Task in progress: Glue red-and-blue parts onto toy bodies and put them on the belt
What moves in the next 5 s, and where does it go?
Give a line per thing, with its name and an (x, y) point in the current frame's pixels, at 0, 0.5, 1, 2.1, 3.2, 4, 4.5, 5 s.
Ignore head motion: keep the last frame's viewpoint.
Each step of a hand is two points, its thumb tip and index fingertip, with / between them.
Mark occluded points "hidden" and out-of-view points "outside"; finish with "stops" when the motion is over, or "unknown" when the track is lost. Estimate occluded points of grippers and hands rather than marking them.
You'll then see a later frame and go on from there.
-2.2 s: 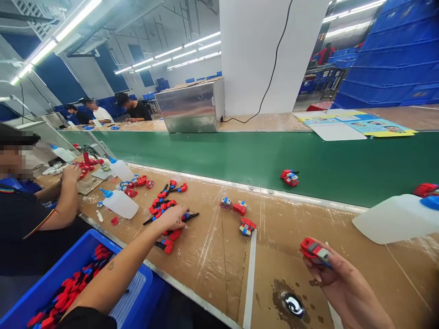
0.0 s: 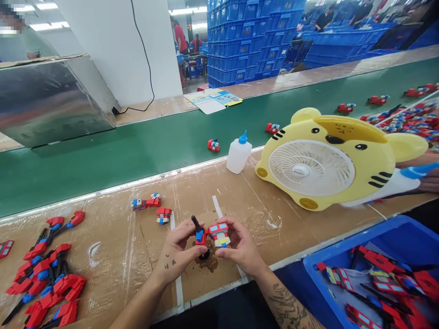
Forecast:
red toy robot body: (219, 234) (181, 206) hidden (183, 153) stops
red toy robot body: (163, 216) (163, 216) (164, 216) (226, 217) (235, 234) (217, 234) (187, 207) hidden
red-and-blue toy arm with black tip: (200, 234) (161, 196) (142, 154) (181, 149) stops
red-and-blue toy arm with black tip: (74, 220) (74, 220) (74, 220) (81, 216) (194, 266) (195, 236) (175, 197) hidden
left hand: (206, 247)/(205, 224) (196, 205)/(183, 191) (159, 161)/(154, 158) (84, 210)/(80, 209) (192, 266)/(204, 271) (196, 247)/(195, 225) (191, 210)/(176, 191) unknown
right hand: (216, 254)/(219, 223) (187, 211)/(183, 193) (165, 227)/(155, 209) (224, 225)/(220, 206) (248, 245)/(238, 220) (216, 255)/(215, 224) (185, 214)/(176, 193) (154, 210)/(152, 199)

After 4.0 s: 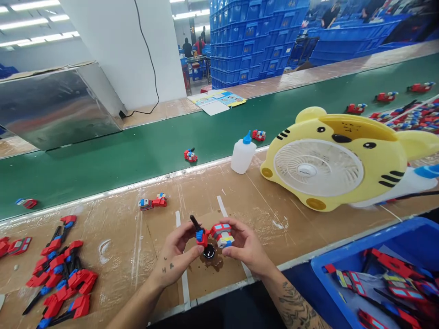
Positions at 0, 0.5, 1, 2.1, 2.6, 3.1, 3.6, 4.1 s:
red toy robot body: (160, 200) (160, 200) (158, 204) (225, 217) (237, 226) (239, 233) (238, 233) (220, 236)
red toy robot body: (222, 234) (191, 207) hidden (184, 157) stops
red-and-blue toy arm with black tip: (200, 235) (180, 197) hidden (182, 153) stops
red-and-blue toy arm with black tip: (67, 223) (67, 223) (67, 223) (50, 239) (110, 229) (186, 261) (205, 263) (201, 234)
left hand: (202, 245)/(200, 224) (196, 209)/(182, 191) unknown
right hand: (222, 254)/(220, 223) (190, 213)/(182, 193) (160, 210)/(158, 199) (224, 214)/(221, 201) (240, 227)/(236, 215) (249, 235)/(239, 216) (247, 238)/(239, 219) (223, 250)/(221, 222)

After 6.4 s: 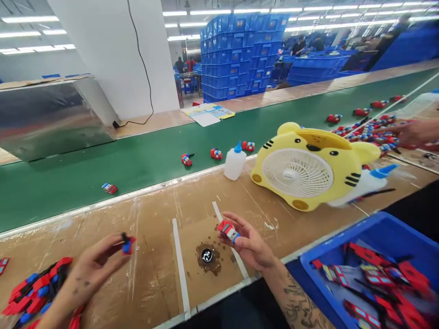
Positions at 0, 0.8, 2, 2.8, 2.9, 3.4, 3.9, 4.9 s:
red toy robot body: (228, 231) (228, 242) (192, 170) (198, 159) stops
red toy robot body: (110, 188) (110, 188) (110, 188) (124, 182) (123, 184) (160, 212) (226, 226) (248, 225)
red-and-blue toy arm with black tip: (128, 244) (197, 269) (186, 164) (196, 156) stops
red-and-blue toy arm with black tip: hidden hidden hidden hidden (62, 261) (131, 243) (142, 249) (206, 265)
left hand: (125, 253)/(131, 239) (198, 265)/(215, 268) (193, 170)/(187, 164) (80, 242)/(76, 241) (67, 264)/(63, 262) (136, 250)/(139, 250) (136, 260)/(141, 247) (200, 270)/(208, 273)
right hand: (237, 242)/(226, 218) (242, 245)/(235, 227) (199, 198)/(209, 177) (139, 183)/(142, 176) (140, 183)/(141, 179) (188, 199)/(188, 193) (225, 235)/(213, 213) (236, 240)/(237, 222)

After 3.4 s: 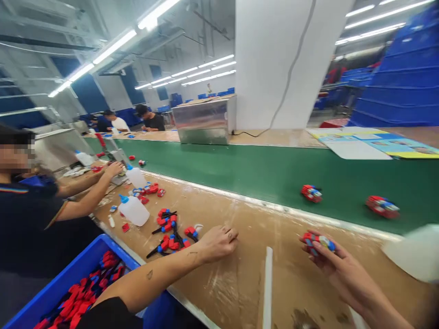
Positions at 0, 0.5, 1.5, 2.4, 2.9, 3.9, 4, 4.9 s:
red toy robot body: (317, 244) outside outside outside (333, 244) (301, 197) (301, 197) hidden
red-and-blue toy arm with black tip: (232, 235) (232, 246) outside (345, 301) (323, 225) (299, 193) (299, 193) hidden
left hand: (230, 243)/(231, 245) (226, 251)/(231, 243) outside (339, 317)/(327, 286) (340, 250)/(323, 228) (192, 215)/(192, 204) (180, 220)/(180, 208) outside
right hand: (311, 241)/(306, 232) outside/(369, 296) outside outside/(372, 316) (323, 263)/(348, 246) unknown

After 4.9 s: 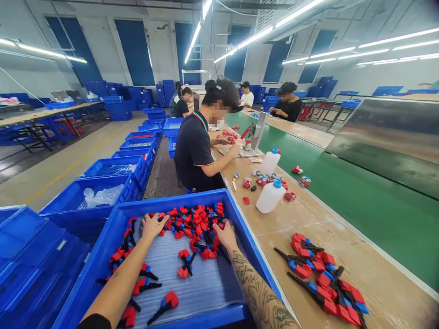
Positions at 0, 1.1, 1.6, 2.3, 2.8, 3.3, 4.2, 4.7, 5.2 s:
bunch of red-and-blue toy arms: (192, 228) (203, 228) (208, 234) (264, 236) (348, 256) (349, 266) (336, 268) stops
bunch of red-and-blue toy arms: hidden hidden hidden hidden hidden hidden (195, 273) (177, 278) (193, 277)
left hand: (167, 216)/(160, 214) (203, 220)/(196, 216) (211, 223)/(207, 220) (264, 236)/(247, 217) (359, 257)/(336, 238) (362, 261)/(354, 252) (172, 249)/(163, 237) (156, 264)/(151, 256) (187, 256)/(184, 252)
right hand: (215, 223)/(221, 219) (213, 210)/(208, 221) (211, 216)/(209, 219) (279, 234)/(272, 229) (374, 252)/(356, 248) (390, 259)/(369, 250) (227, 264)/(228, 248) (199, 255)/(203, 256) (200, 254)/(199, 268)

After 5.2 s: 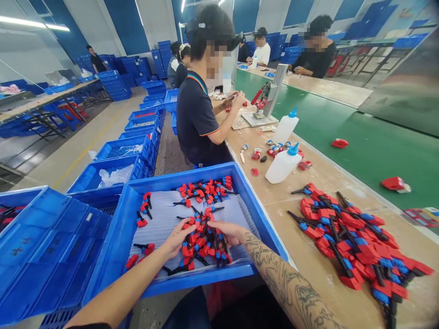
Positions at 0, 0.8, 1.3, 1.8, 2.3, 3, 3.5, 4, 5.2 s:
bunch of red-and-blue toy arms: (201, 240) (208, 239) (225, 209) (373, 224) (373, 237) (363, 235) stops
red-and-blue toy arm with black tip: hidden hidden hidden hidden hidden (344, 292) outside hidden hidden
left hand: (195, 224)/(192, 220) (208, 222)/(204, 222) (233, 198)/(226, 192) (412, 217)/(389, 204) outside/(432, 254) (345, 302)/(354, 306) unknown
right hand: (207, 222)/(206, 233) (206, 220)/(204, 223) (229, 195)/(228, 192) (416, 213)/(387, 203) (424, 238)/(399, 224) outside unknown

